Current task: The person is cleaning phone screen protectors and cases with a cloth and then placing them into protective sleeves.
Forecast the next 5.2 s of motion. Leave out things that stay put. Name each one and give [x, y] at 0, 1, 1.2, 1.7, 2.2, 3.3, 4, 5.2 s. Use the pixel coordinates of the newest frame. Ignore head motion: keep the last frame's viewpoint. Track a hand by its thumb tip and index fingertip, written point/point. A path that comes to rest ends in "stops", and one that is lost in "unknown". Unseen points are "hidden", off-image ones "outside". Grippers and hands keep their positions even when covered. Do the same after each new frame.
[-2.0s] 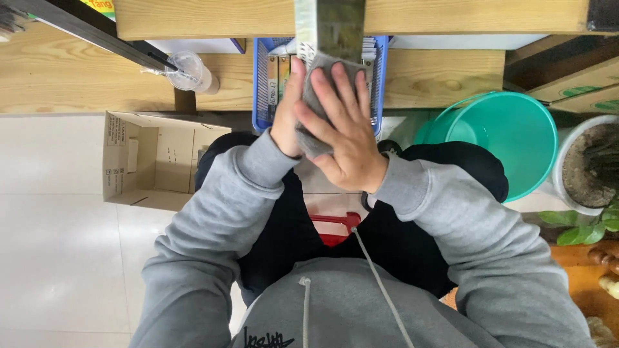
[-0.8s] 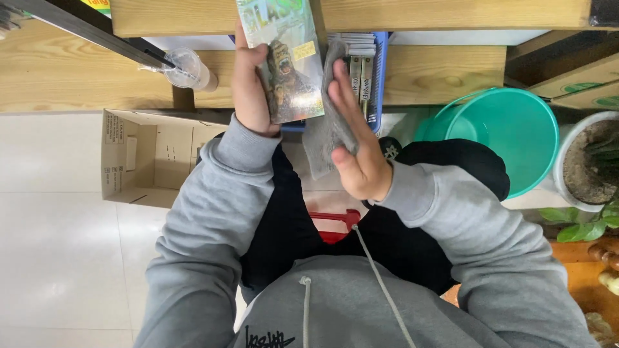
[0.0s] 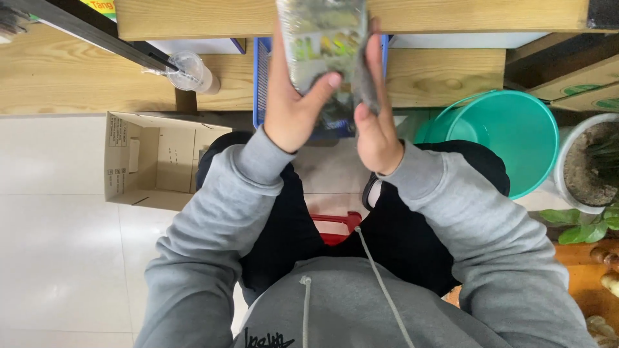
holographic screen protector box: [324, 56] [356, 76] [370, 89] [285, 57] [338, 77] [347, 106] [312, 69] [341, 87]
gray cleaning cloth: [366, 77] [398, 52] [415, 37] [332, 106] [375, 64] [365, 66] [319, 123] [406, 52]
left hand: [341, 74]/[295, 7] [363, 97]/[320, 28] [372, 111]/[335, 46] [254, 33]/[269, 10] [327, 73]/[328, 40] [342, 92]/[365, 65] [284, 48]/[284, 27] [327, 73]/[314, 36]
right hand: [361, 105]/[375, 39] [398, 81]/[412, 12] [435, 63]/outside [330, 151]/[330, 89] [372, 108]/[386, 32] [355, 99]/[355, 41] [327, 195]/[297, 141] [440, 31]/[430, 18]

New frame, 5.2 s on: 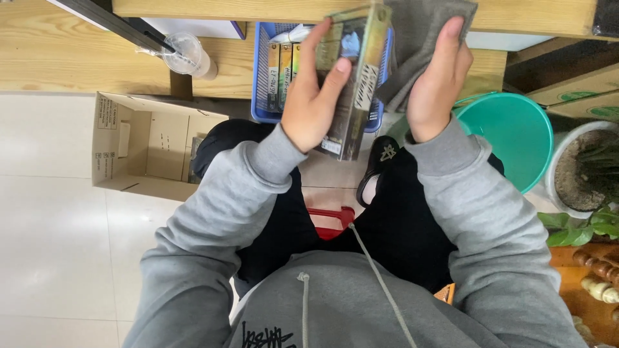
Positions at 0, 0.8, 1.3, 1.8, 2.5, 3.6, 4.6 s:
holographic screen protector box: [353, 79] [341, 68] [314, 50] [337, 57] [374, 97] [362, 109] [355, 87]
gray cleaning cloth: [421, 46] [367, 81] [384, 67] [359, 83] [423, 27] [405, 33] [422, 40]
left hand: [341, 63]/[328, 23] [355, 73]/[316, 20] [321, 29]/outside [346, 57]/[300, 8] [368, 98]/[376, 76] [359, 82]/[381, 62] [333, 65]/[364, 59]
right hand: [461, 26]/[447, 13] [367, 87]/[373, 23] [419, 65]/[391, 34] [360, 89]/[367, 30] [462, 20]/[428, 1] [443, 4]/[412, 37] [465, 18]/outside

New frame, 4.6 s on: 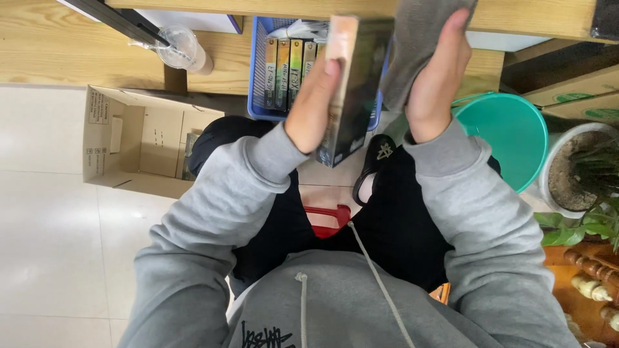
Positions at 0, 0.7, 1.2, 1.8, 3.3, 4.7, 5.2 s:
holographic screen protector box: [353, 87] [340, 109] [366, 107] [333, 31] [363, 102] [361, 106] [374, 108]
gray cleaning cloth: [421, 41] [352, 60] [412, 32] [335, 90] [403, 105] [406, 95] [417, 90]
left hand: [332, 64]/[363, 58] [330, 80]/[353, 95] [357, 97]/[374, 59] [291, 44]/[345, 29] [365, 126]/[355, 43] [358, 107]/[365, 64] [369, 114]/[372, 67]
right hand: [465, 19]/outside [343, 110]/[337, 51] [459, 15]/[412, 11] [312, 149]/[306, 91] [440, 138]/[384, 90] [446, 120]/[388, 68] [454, 100]/[390, 66]

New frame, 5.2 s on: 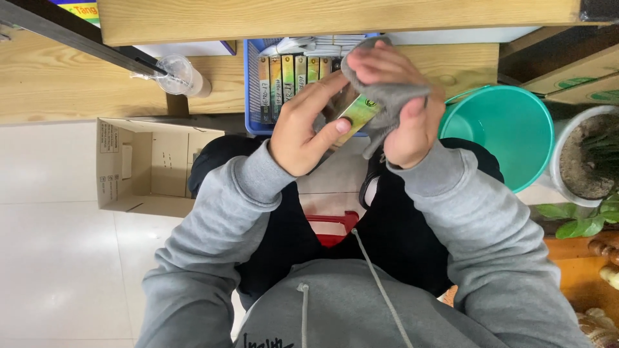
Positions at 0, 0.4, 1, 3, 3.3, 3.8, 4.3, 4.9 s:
holographic screen protector box: [352, 116] [336, 91] [306, 52] [339, 101] [329, 101] [323, 93] [328, 92] [237, 34]
gray cleaning cloth: [385, 97] [392, 68] [402, 61] [395, 60] [367, 92] [360, 111] [361, 96] [396, 25]
left hand: [347, 122]/[347, 76] [305, 96]/[335, 83] [331, 89]/[313, 54] [348, 106]/[341, 68] [351, 113]/[336, 73] [344, 97]/[324, 63] [352, 106]/[336, 98] [288, 52]/[246, 29]
right hand: [419, 103]/[359, 75] [416, 32]/[375, 43] [437, 40]/[387, 11] [442, 24]/[396, 2] [402, 50]/[358, 26] [372, 67]/[337, 54] [396, 49]/[359, 32] outside

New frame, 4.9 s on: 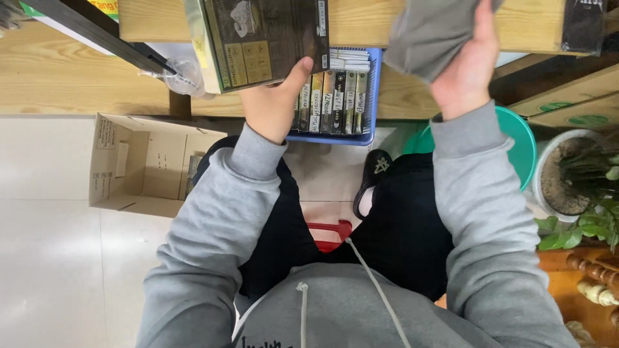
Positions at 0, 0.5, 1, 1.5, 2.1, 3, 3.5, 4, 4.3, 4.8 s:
holographic screen protector box: [261, 39] [280, 43] [297, 47] [283, 68] [288, 76] [336, 89] [331, 101] [350, 102] [344, 96] [335, 126]
gray cleaning cloth: [433, 34] [477, 24] [467, 25] [459, 36] stops
left hand: [308, 59]/[269, 36] [322, 69]/[299, 50] [326, 78]/[319, 65] [274, 70]/[278, 44] [300, 87]/[309, 49] [357, 112]/[314, 52] [348, 110]/[341, 67] [366, 139]/[333, 67] [346, 126]/[335, 73] [353, 144]/[299, 114]
right hand: [487, 2]/outside outside [487, 1]/outside [487, 21]/[515, 8] [311, 139]/[313, 98] [346, 117]/[361, 87] [366, 101]/[367, 81] [383, 80]/[384, 48] [372, 97]/[360, 86] [346, 180]/[360, 163]

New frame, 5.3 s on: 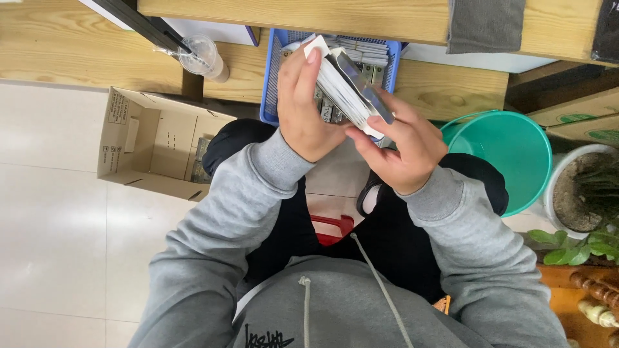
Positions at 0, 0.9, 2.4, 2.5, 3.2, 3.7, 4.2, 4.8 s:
holographic screen protector box: [348, 92] [389, 44] [267, 5] [274, 8] [277, 2] stops
stack of white sleeved screen protectors: [340, 95] hidden [426, 30] [421, 32] [402, 6] outside outside outside
left hand: [367, 101]/[313, 57] [354, 80]/[336, 49] [260, 12]/[254, 30] [264, 13]/[264, 27] [353, 23]/outside outside [378, 4]/outside [383, 6]/outside
right hand: [348, 126]/[372, 119] [465, 34]/[485, 13] [460, 21]/[458, 21] [455, 23]/[452, 23] unknown

